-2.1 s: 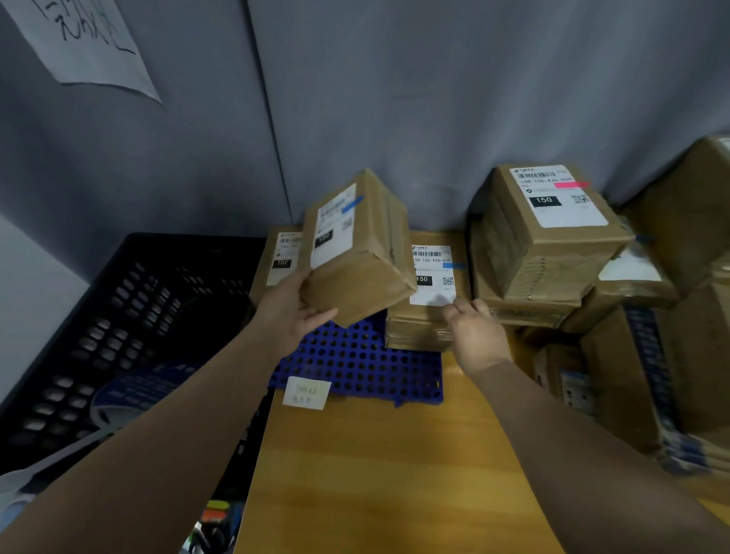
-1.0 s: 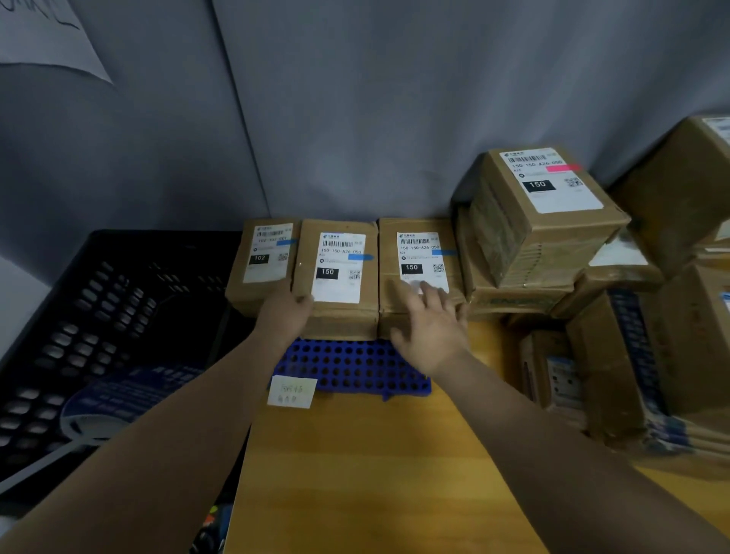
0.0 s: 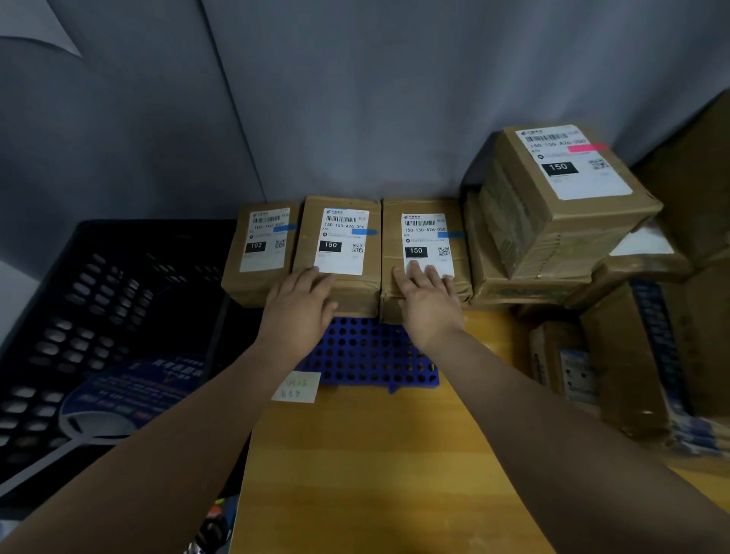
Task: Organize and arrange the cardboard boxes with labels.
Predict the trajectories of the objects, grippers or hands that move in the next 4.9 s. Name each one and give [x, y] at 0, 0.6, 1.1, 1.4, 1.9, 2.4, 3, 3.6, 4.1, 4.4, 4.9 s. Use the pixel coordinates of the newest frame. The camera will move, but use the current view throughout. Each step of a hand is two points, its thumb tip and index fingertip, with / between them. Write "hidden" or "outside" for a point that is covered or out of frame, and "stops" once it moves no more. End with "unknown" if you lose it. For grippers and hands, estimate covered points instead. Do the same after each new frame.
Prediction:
tall box with 150 label and pink tab: [565, 200] [565, 200] [553, 195] outside outside outside outside outside outside stops
left hand: [333, 298]/[330, 266] [391, 265]/[386, 238] [508, 253]/[484, 227] outside outside outside outside outside outside outside outside
right hand: [413, 298]/[399, 258] [486, 234]/[494, 210] [562, 221]/[628, 154] outside outside outside outside outside outside outside outside

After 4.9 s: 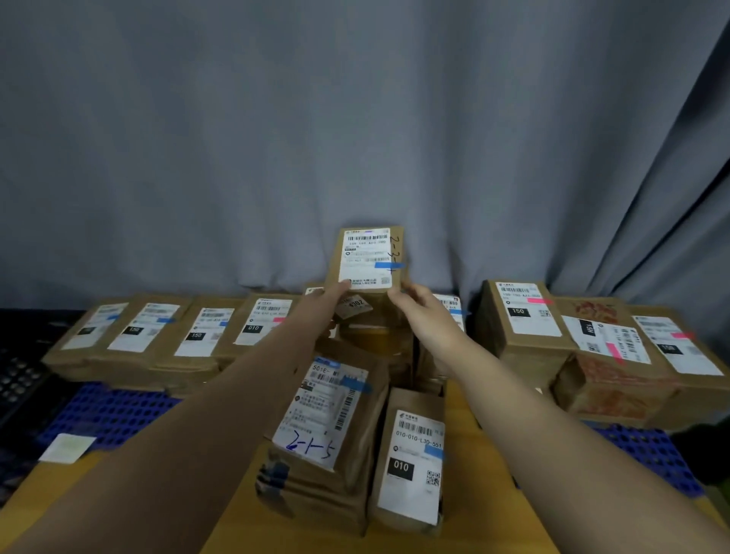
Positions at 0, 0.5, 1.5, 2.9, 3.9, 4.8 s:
box marked 2-3 with blue tab and side sticker: [367, 268] [336, 231] [80, 321] [72, 298] [69, 303] [69, 303]
box marked 2-1-5 in blue ink: [328, 411] [328, 411] hidden hidden [334, 408] [104, 330]
left hand: [350, 279]/[346, 300] [304, 267]/[292, 258] [25, 324]/[15, 331] [87, 309]/[83, 297] [303, 406]/[316, 403] [33, 341]/[61, 350]
right hand: [388, 284]/[397, 277] [344, 258]/[366, 259] [111, 339]/[123, 328] [129, 331]/[139, 321] [335, 389]/[375, 371] [92, 339]/[128, 336]

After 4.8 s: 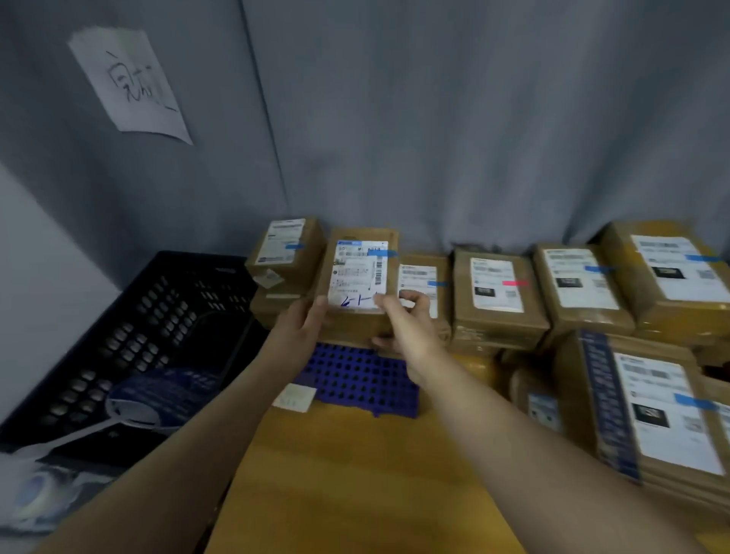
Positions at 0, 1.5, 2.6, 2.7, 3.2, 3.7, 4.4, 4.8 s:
box marked 2-1-5 in blue ink: [358, 283] [330, 256] [349, 267] [349, 267] [349, 267] [335, 260] stops
large 150 box with dark blue tape: [644, 411] [644, 411] [645, 434] [650, 436] [467, 362] [423, 255] [407, 270] [408, 270]
left hand: [324, 292]/[327, 302] [355, 301]/[351, 270] [632, 463]/[600, 461] [634, 477]/[606, 474] [444, 403]/[410, 395] [344, 302]/[322, 277] [365, 296]/[356, 261] [379, 297]/[368, 262]
right hand: [376, 293]/[395, 292] [396, 306]/[401, 272] [716, 440]/[702, 425] outside/[715, 430] [527, 418]/[526, 370] [445, 281]/[454, 282] [419, 301]/[427, 269] [422, 309]/[434, 264]

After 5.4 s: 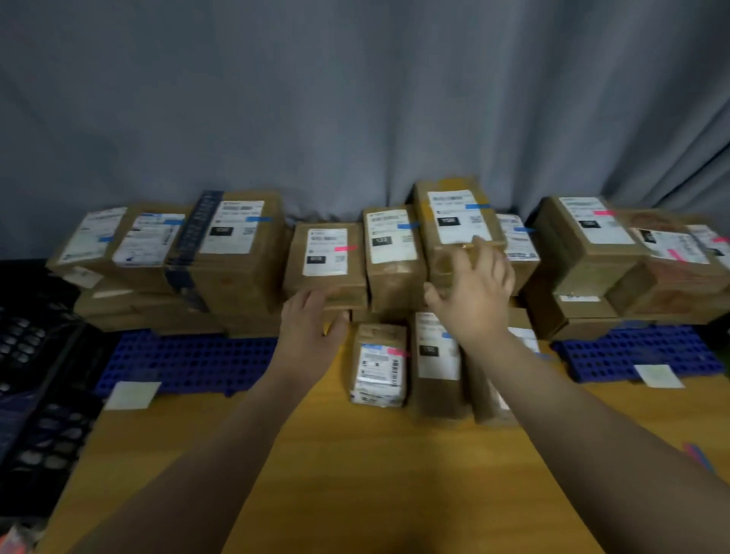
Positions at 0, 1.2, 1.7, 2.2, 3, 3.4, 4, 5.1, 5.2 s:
yellow-taped box with 15H label: [459, 226] [462, 172] [204, 191] [104, 216] [148, 212] [132, 212] stops
long box with 010 label and blue tab: [510, 371] [510, 371] [510, 371] [510, 371] [510, 371] [510, 371] [510, 371] [465, 270] [434, 263]
left hand: [343, 311]/[341, 285] [429, 256]/[406, 235] [183, 249]/[141, 208] [23, 229]/[33, 234] [79, 211]/[89, 228] [132, 256]/[98, 260] [342, 324]/[340, 321] [464, 323]/[442, 306] [435, 308]/[405, 276]
right hand: [428, 282]/[451, 251] [450, 244]/[510, 187] [166, 276]/[234, 199] [188, 274]/[188, 241] [223, 276]/[215, 254] [232, 287]/[233, 255] [429, 337]/[423, 330] [452, 330]/[510, 253] [417, 321]/[473, 240]

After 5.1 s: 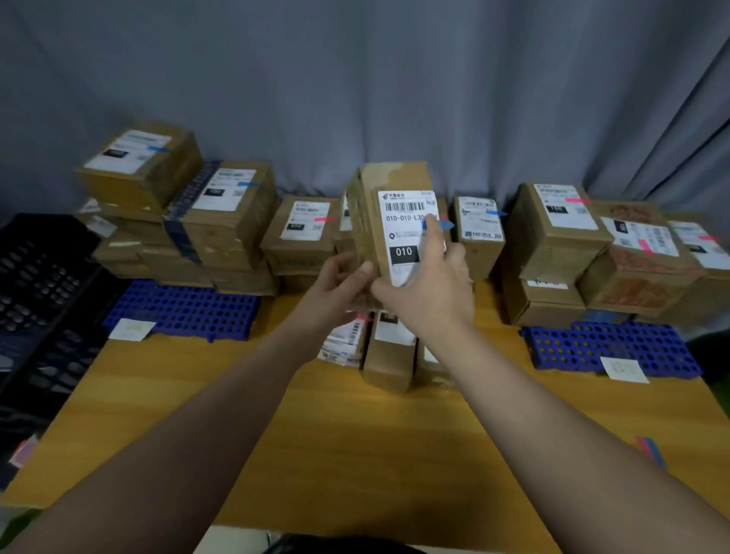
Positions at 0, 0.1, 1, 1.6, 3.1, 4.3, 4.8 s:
long box with 010 label and blue tab: [397, 228] [363, 217] outside [69, 170] [49, 169] hidden hidden
small box with 122 label and pink tab: [431, 363] [431, 363] [431, 363] [431, 363] [431, 363] [446, 306] [498, 229]
left hand: [373, 265]/[367, 255] [342, 245]/[332, 223] outside [53, 166]/[71, 190] [294, 279]/[293, 267] [368, 299]/[373, 290] [433, 264]/[438, 257]
right hand: [368, 273]/[432, 212] [333, 260]/[396, 197] [49, 170]/[65, 129] [107, 193]/[109, 164] [357, 302]/[369, 273] [433, 329]/[484, 315] [479, 272]/[527, 252]

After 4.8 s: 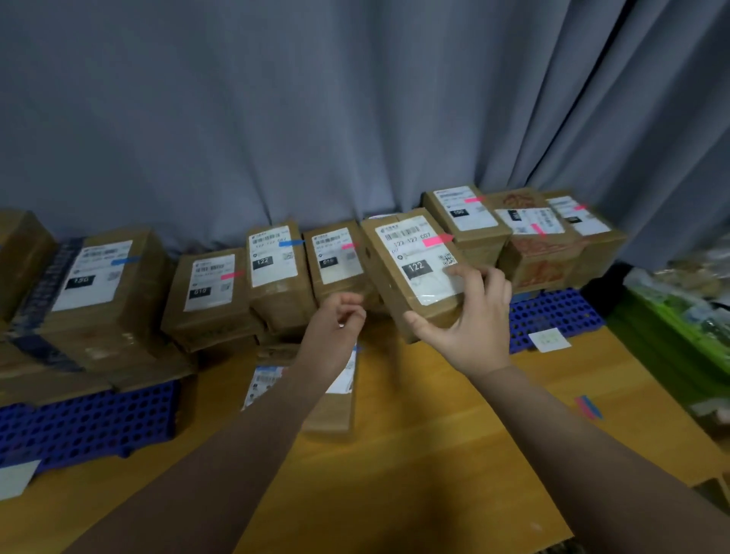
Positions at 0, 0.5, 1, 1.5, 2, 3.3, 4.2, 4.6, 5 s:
small box with 122 label and pink tab: [415, 265] [487, 185] [471, 182] [477, 187] stops
small box marked 2-3-3 with pink tab: [267, 380] [267, 380] [267, 380] [267, 380] [281, 377] [418, 236] [552, 198] [530, 189] [551, 183]
left hand: [361, 306]/[364, 297] [455, 249]/[453, 242] [441, 252]/[439, 245] [342, 358]/[339, 352] [292, 394]/[261, 371] [451, 289]/[389, 238] [508, 216]/[490, 186] [495, 216]/[479, 190] [507, 214]/[487, 186]
right hand: [409, 310]/[446, 272] [483, 204]/[509, 181] [460, 202]/[484, 175] [408, 306]/[397, 291] [345, 376]/[345, 363] [416, 261]/[431, 233] [570, 187]/[570, 197] [542, 185]/[538, 191] [558, 182]/[559, 161]

